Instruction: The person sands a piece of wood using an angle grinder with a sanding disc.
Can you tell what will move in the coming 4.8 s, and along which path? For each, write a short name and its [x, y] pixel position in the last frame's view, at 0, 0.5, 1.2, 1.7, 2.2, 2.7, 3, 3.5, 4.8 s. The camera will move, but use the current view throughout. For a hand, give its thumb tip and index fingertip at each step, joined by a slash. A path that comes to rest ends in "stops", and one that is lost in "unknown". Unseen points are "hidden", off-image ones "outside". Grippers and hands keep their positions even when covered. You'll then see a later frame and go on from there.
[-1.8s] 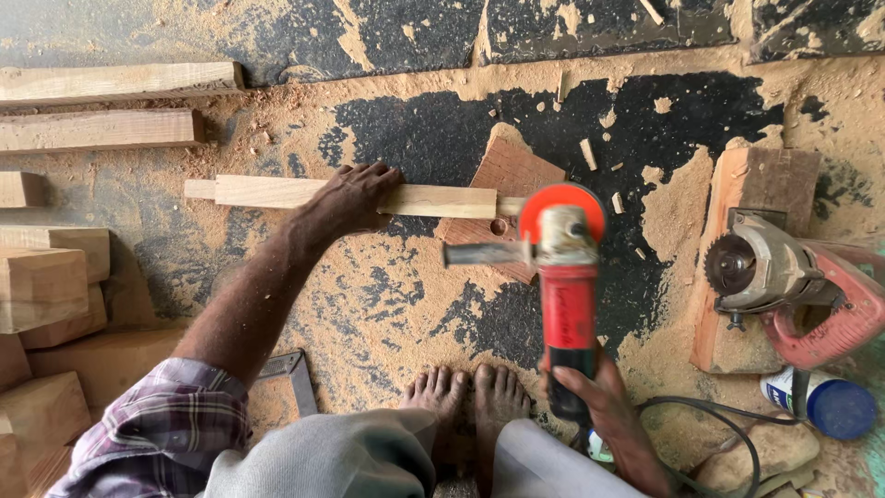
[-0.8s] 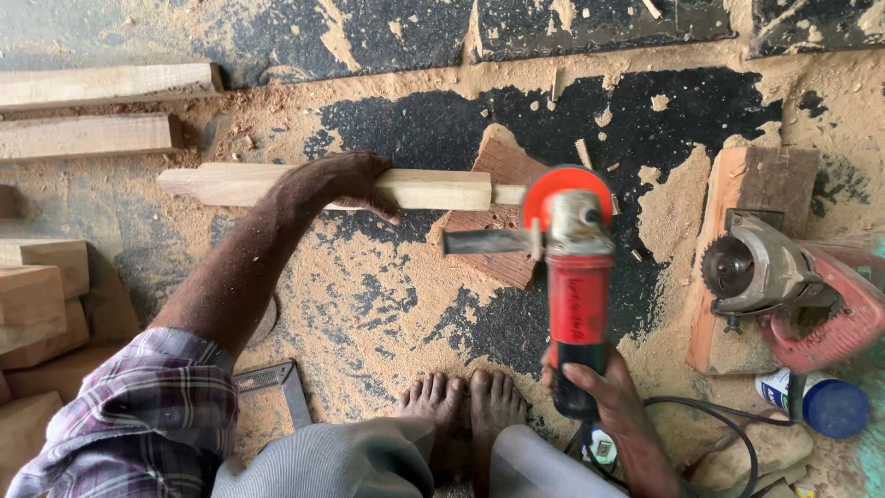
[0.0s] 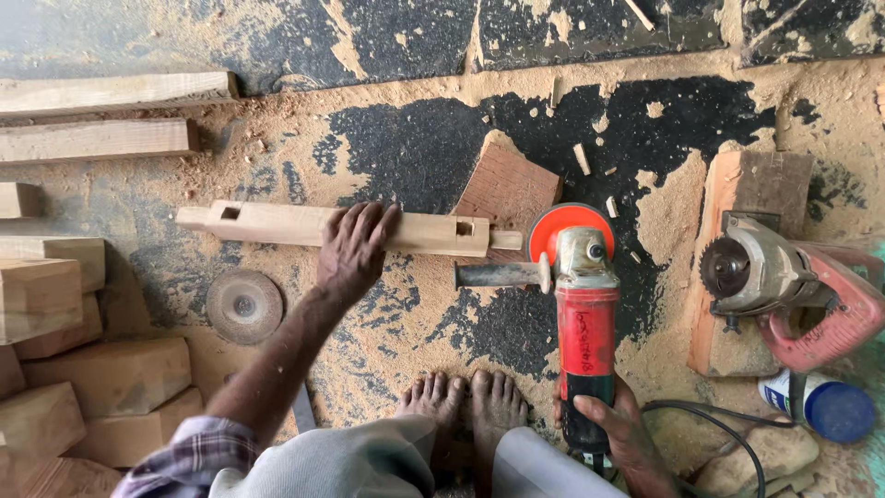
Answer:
pale wooden piece with round tenons and square mortises: [350, 228] [348, 223] [353, 224] [347, 217] [351, 215] [353, 218] [355, 217] [352, 211] [347, 200]
red angle grinder with orange sanding disc: [585, 321] [550, 312] [544, 309] [569, 320] [546, 300] [562, 313] [574, 323] [555, 305] [574, 314]
left hand: [378, 241]/[392, 205] [384, 242]/[388, 202] [392, 248]/[377, 212] [374, 237]/[378, 198] [379, 235]/[382, 193] [377, 235]/[383, 196] [378, 229]/[386, 192] [379, 227]/[381, 193] [404, 221]/[372, 199]
right hand: [582, 400]/[567, 378] [550, 384]/[539, 367] [545, 383]/[537, 360] [568, 397]/[554, 376] [543, 375]/[535, 352] [556, 388]/[548, 368] [569, 398]/[560, 373] [552, 379]/[538, 366] [572, 390]/[554, 372]

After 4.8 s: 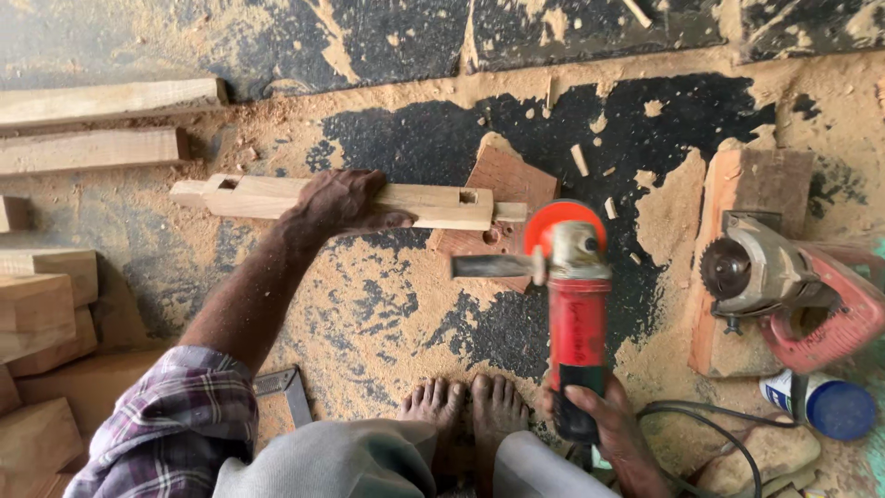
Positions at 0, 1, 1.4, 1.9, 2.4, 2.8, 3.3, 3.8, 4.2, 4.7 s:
pale wooden piece with round tenons and square mortises: [350, 202] [255, 253] [242, 216] [198, 206] [164, 191] [240, 202] [304, 195] [380, 186] [384, 181] [379, 179]
red angle grinder with orange sanding disc: [577, 314] [567, 266] [605, 260] [573, 234] [566, 242] [552, 246] [555, 267] [572, 290] [614, 304] [576, 289]
left hand: [406, 222]/[375, 201] [259, 267]/[225, 231] [265, 224]/[225, 187] [213, 220]/[172, 173] [213, 195]/[169, 173] [191, 205]/[216, 199] [346, 218]/[318, 178] [431, 216]/[411, 174] [434, 214]/[412, 173] [446, 211]/[412, 166]
right hand: [574, 390]/[557, 372] [557, 342]/[539, 331] [384, 362]/[375, 350] [349, 360]/[342, 349] [423, 327]/[414, 316] [535, 312]/[523, 300] [554, 341]/[541, 328] [563, 364]/[555, 344] [599, 378]/[586, 361] [563, 363]/[554, 343]

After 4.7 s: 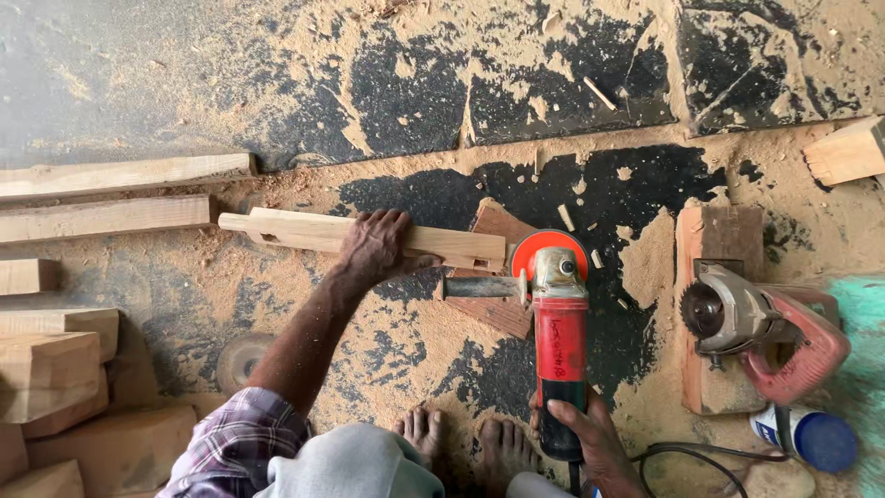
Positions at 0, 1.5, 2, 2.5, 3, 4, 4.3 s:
pale wooden piece with round tenons and square mortises: [376, 241] [378, 237] [377, 237] [379, 236] [379, 237] [389, 228] [373, 227]
red angle grinder with orange sanding disc: [560, 332] [556, 326] [568, 330] [563, 332] [556, 323] [576, 323] [591, 331]
right hand: [554, 403]/[545, 387] [548, 396]/[541, 379] [561, 404]/[554, 384] [558, 403]/[553, 379] [549, 391]/[547, 366] [574, 401]/[566, 367] [578, 418]/[567, 398]

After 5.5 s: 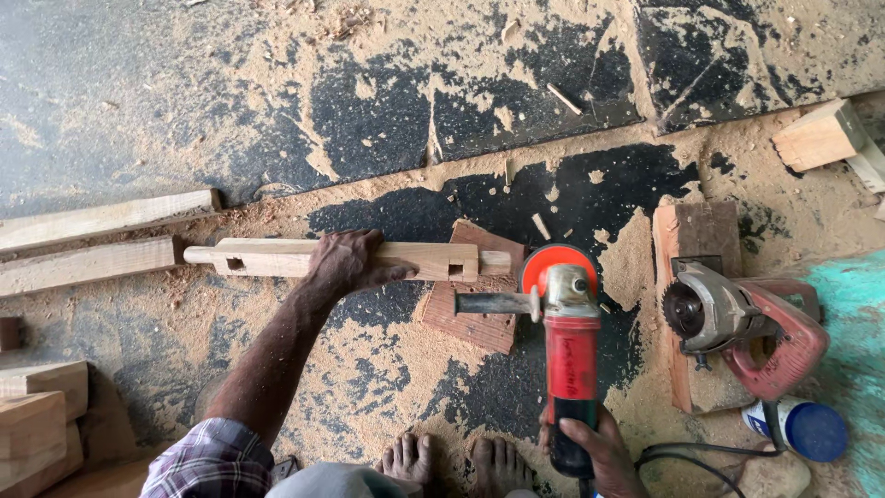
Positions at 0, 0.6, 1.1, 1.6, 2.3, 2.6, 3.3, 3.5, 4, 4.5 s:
pale wooden piece with round tenons and square mortises: [347, 259] [344, 260] [343, 262] [346, 264] [345, 269] [347, 268] [343, 282] [336, 288] stops
red angle grinder with orange sanding disc: [571, 350] [553, 346] [537, 344] [553, 346] [569, 353] [565, 360] [556, 358] [536, 354] [530, 363] [529, 366]
left hand: [407, 276]/[376, 257] [406, 276]/[375, 258] [408, 277]/[376, 259] [408, 288]/[377, 257] [405, 296]/[374, 255] [400, 294]/[376, 259] [382, 299]/[373, 271] [364, 301]/[368, 270] [369, 304]/[371, 270] [371, 307]/[373, 270]
right hand: [566, 420]/[558, 401] [551, 417]/[535, 405] [536, 411]/[529, 387] [551, 417]/[538, 396] [567, 428]/[554, 411] [563, 434]/[549, 412] [554, 430]/[539, 415] [542, 433]/[533, 418] [533, 442]/[524, 428] [531, 444]/[523, 430]

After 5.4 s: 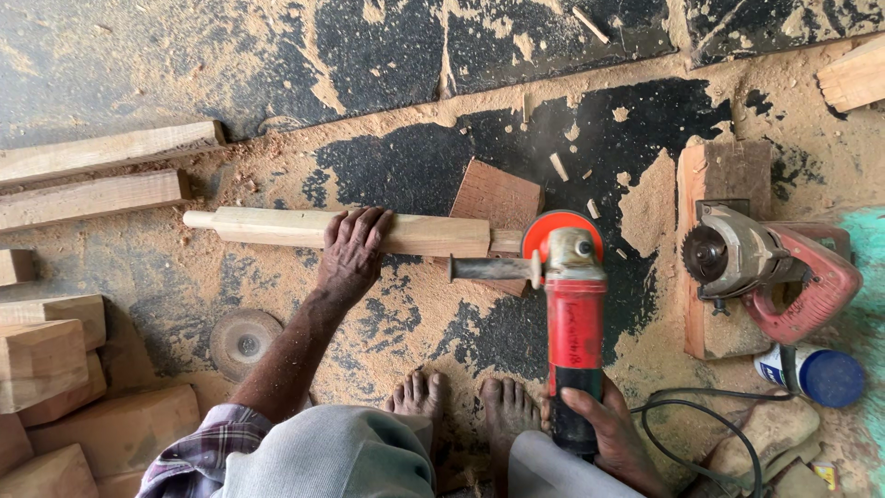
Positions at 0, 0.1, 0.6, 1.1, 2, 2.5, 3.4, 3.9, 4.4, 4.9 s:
red angle grinder with orange sanding disc: [574, 315] [580, 319] [555, 318] [543, 309] [555, 313] [555, 310] [543, 301] [565, 313] [540, 304] [574, 314]
right hand: [565, 391]/[555, 382] [575, 397]/[560, 381] [550, 392]/[539, 382] [539, 383]/[535, 357] [553, 387]/[542, 374] [555, 384]/[547, 370] [543, 376]/[538, 355] [560, 388]/[550, 374] [538, 377]/[531, 358] [567, 387]/[557, 374]

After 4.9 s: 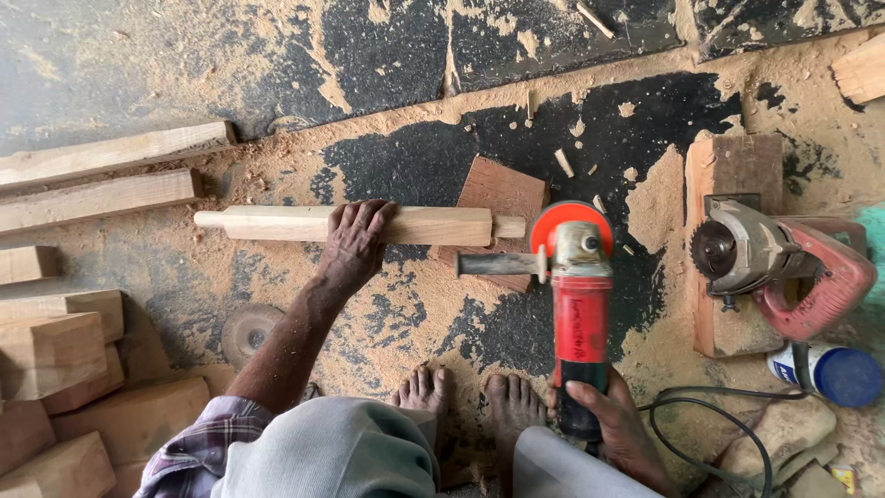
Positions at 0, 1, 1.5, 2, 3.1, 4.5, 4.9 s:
red angle grinder with orange sanding disc: [579, 311] [586, 304] [550, 292] [593, 303] [586, 314] [547, 294] [548, 290]
left hand: [384, 238]/[392, 203] [386, 236]/[392, 203] [388, 242]/[391, 202] [392, 246]/[392, 208] [404, 244]/[386, 224] [406, 244]/[384, 213] [407, 245]/[383, 212]
right hand: [571, 384]/[562, 372] [580, 381]/[569, 356] [547, 367]/[540, 354] [587, 377]/[578, 361] [584, 387]/[573, 372] [545, 366]/[542, 349] [545, 361]/[540, 348]

